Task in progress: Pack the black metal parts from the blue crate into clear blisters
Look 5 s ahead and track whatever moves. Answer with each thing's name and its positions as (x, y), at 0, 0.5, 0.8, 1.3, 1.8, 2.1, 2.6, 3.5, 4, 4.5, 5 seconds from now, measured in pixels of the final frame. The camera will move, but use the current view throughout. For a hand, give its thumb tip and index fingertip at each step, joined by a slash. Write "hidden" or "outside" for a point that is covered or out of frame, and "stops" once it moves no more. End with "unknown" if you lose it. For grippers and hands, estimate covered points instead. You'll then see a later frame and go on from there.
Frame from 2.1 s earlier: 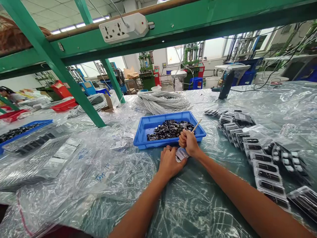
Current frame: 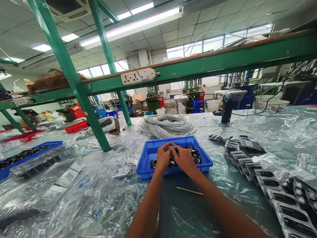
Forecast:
thin wooden stick: (190, 191) (190, 191) (190, 191) (190, 191) (188, 189) hidden hidden (224, 177) (207, 164) (201, 168) (212, 161)
clear blister pack with white card: (173, 148) (173, 151) (175, 147) (165, 144) (121, 141) hidden hidden hidden hidden hidden hidden
clear blister pack with white card: hidden hidden hidden hidden hidden hidden hidden (196, 185) (199, 192) (195, 194) (203, 190)
left hand: (173, 147)/(173, 143) (169, 148)/(171, 145) (171, 148)/(173, 142) (162, 144)/(164, 141) (126, 141)/(121, 135) (137, 135)/(136, 130) (145, 132)/(146, 129) (198, 202)/(195, 177) (201, 204)/(196, 192) (201, 202)/(198, 195) (207, 204)/(198, 186)
right hand: (173, 149)/(171, 147) (180, 152)/(174, 148) (174, 152)/(172, 150) (179, 151)/(174, 149) (194, 191)/(193, 190) (224, 177)/(224, 177) (233, 156)/(233, 146) (223, 184)/(219, 165) (194, 154)/(201, 174) (188, 168)/(199, 182) (197, 156)/(205, 170)

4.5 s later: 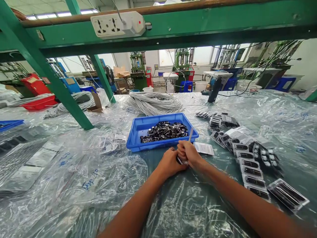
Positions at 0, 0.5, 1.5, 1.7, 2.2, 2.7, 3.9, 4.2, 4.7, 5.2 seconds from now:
thin wooden stick: (190, 137) (200, 131) (200, 133) (195, 137) (191, 135) (205, 133) (205, 151) stops
clear blister pack with white card: (181, 160) (187, 157) (186, 158) (185, 159) (186, 160) (187, 157) (162, 139) (154, 134) (156, 121) (159, 127)
left hand: (185, 165)/(183, 161) (190, 166)/(183, 154) (191, 167)/(183, 154) (191, 165)/(183, 155) (191, 164)/(182, 156) (191, 161)/(185, 153) (159, 132)/(160, 130) (153, 127)/(154, 127) (155, 122)/(156, 117) (158, 123)/(157, 120)
right hand: (176, 140)/(185, 150) (185, 129)/(191, 141) (182, 134)/(189, 145) (181, 135)/(188, 146) (180, 143)/(190, 148) (189, 130)/(194, 142) (168, 133)/(162, 131) (151, 127)/(153, 131) (160, 124)/(157, 121) (165, 127)/(160, 125)

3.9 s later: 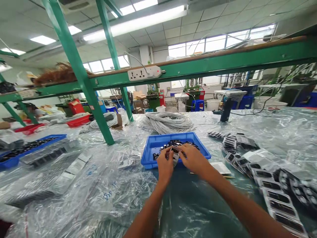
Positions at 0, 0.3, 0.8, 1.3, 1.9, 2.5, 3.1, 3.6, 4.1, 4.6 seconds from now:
thin wooden stick: (224, 177) (224, 177) (224, 177) (224, 177) (224, 177) (224, 177) (208, 187) outside (221, 156) (217, 161)
clear blister pack with white card: (175, 157) (167, 151) (170, 139) (172, 144) (173, 138) (119, 132) hidden hidden hidden hidden
clear blister pack with white card: (220, 169) (220, 169) (220, 169) (220, 169) (220, 169) (220, 169) (220, 169) (220, 168) (208, 184) (204, 185)
left hand: (172, 150)/(173, 148) (166, 144)/(167, 144) (169, 140)/(169, 135) (171, 140)/(171, 138) (173, 140)/(173, 134) (130, 133)/(124, 128) (138, 131)/(130, 127) (217, 182)/(216, 174) (213, 193)/(205, 180) (213, 190)/(207, 185)
right hand: (180, 151)/(175, 149) (164, 145)/(167, 148) (173, 142)/(170, 139) (178, 145)/(173, 143) (173, 142)/(171, 142) (195, 152)/(191, 157) (223, 190)/(211, 183) (272, 164)/(268, 175) (205, 152)/(206, 163) (202, 159)/(207, 170)

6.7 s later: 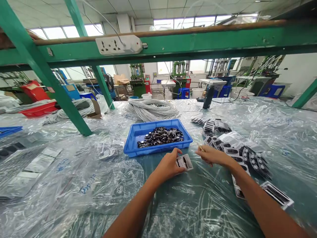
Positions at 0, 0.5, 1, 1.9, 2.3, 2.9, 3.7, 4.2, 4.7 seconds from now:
thin wooden stick: (201, 149) (181, 158) stops
clear blister pack with white card: (184, 163) (159, 129) (158, 132) (155, 133) (155, 132) (156, 132) (162, 123) (162, 124) (136, 125)
left hand: (185, 170)/(182, 154) (158, 126)/(160, 123) (155, 131)/(158, 128) (154, 131)/(153, 127) (151, 133)/(153, 133) (151, 136)/(154, 134) (158, 124)/(160, 126) (160, 127)/(160, 130) (138, 123)/(137, 126)
right hand: (193, 155)/(201, 156) (161, 128)/(157, 125) (164, 133)/(161, 131) (163, 136)/(157, 130) (162, 133)/(158, 129) (163, 132)/(159, 130) (161, 125)/(161, 125) (161, 125)/(161, 129) (166, 131)/(162, 129)

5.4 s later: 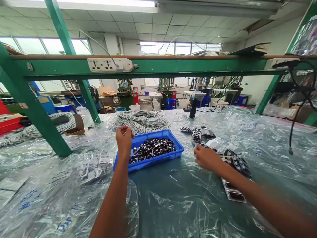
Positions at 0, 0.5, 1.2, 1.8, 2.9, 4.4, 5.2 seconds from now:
thin wooden stick: (223, 156) (208, 154) (185, 152) (189, 147) (190, 148) (178, 174) (178, 174)
clear blister pack with white card: hidden (184, 167) (178, 177) (180, 176) (180, 174) (149, 141) (149, 144)
left hand: (131, 128)/(128, 127) (163, 170)/(163, 169) (184, 186)/(176, 175) (183, 183)/(175, 172) (184, 180)/(178, 170) (146, 136)/(145, 137) (148, 139)/(148, 140)
right hand: (196, 159)/(194, 156) (185, 164)/(186, 158) (173, 149)/(179, 164) (178, 148)/(184, 159) (177, 150)/(184, 160) (151, 143)/(146, 135) (158, 140)/(154, 138)

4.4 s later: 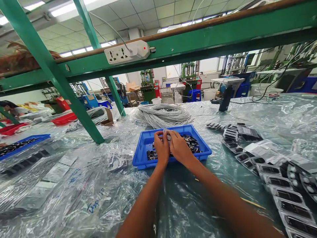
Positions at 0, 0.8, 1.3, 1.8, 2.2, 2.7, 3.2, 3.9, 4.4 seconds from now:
thin wooden stick: (248, 202) (248, 202) (248, 202) (248, 202) (248, 202) (248, 202) (248, 202) (232, 186) (221, 175)
clear blister pack with white card: (167, 138) (168, 141) (171, 141) (167, 139) (171, 134) (170, 139) (111, 134) hidden hidden
clear blister pack with white card: hidden hidden hidden hidden hidden hidden hidden (225, 153) (214, 205)
left hand: (165, 132)/(164, 133) (167, 135)/(167, 135) (171, 136)/(170, 133) (164, 136)/(164, 133) (169, 134)/(169, 134) (168, 134)/(165, 137) (115, 134)/(110, 131) (182, 165)/(185, 162) (222, 230)/(204, 188)
right hand: (170, 139)/(164, 130) (178, 137)/(173, 134) (170, 138)/(169, 137) (176, 140)/(170, 137) (173, 140)/(168, 136) (173, 139)/(172, 142) (203, 172)/(201, 174) (228, 154)/(231, 158) (218, 141)/(217, 159)

